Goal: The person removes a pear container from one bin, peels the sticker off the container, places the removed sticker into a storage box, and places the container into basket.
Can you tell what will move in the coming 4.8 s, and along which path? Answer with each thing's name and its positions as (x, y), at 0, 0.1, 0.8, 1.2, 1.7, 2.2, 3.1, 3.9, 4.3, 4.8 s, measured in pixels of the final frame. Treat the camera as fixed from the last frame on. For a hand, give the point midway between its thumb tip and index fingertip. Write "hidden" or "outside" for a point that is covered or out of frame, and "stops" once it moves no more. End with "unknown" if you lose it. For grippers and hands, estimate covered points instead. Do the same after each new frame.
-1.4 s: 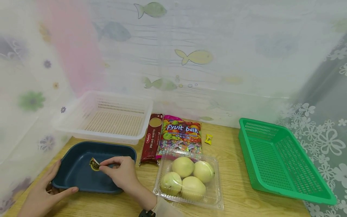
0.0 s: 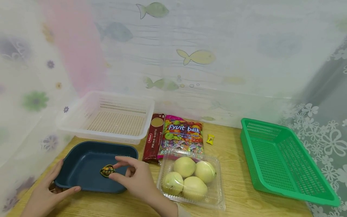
left hand: (68, 170) (69, 170) (69, 170) (69, 169) (60, 165) (114, 163) (169, 171) (168, 178) stops
right hand: (110, 166) (115, 167) (169, 165) (200, 167) (219, 177) (218, 181) (214, 184) stops

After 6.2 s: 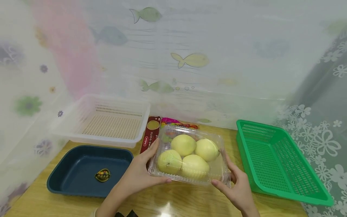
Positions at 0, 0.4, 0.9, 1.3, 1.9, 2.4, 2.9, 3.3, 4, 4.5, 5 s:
clear plastic container of pears: (189, 156) (189, 146) (191, 140) (188, 140) (169, 140) (153, 136) (139, 130) (128, 123) (117, 116) (114, 115) (111, 114)
left hand: (164, 158) (163, 147) (164, 141) (161, 141) (144, 140) (128, 136) (114, 132) (104, 125) (93, 118) (91, 116) (89, 114)
right hand: (216, 164) (216, 155) (220, 150) (216, 149) (195, 148) (177, 142) (161, 134) (151, 126) (138, 119) (133, 117) (127, 116)

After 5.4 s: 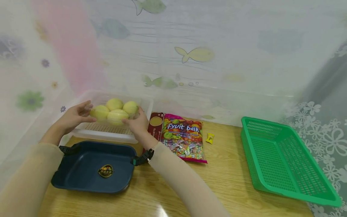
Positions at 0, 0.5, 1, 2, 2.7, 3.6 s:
left hand: (93, 109) (93, 110) (93, 113) (94, 113) (94, 108) (117, 122)
right hand: (130, 112) (128, 113) (128, 115) (125, 113) (125, 111) (145, 133)

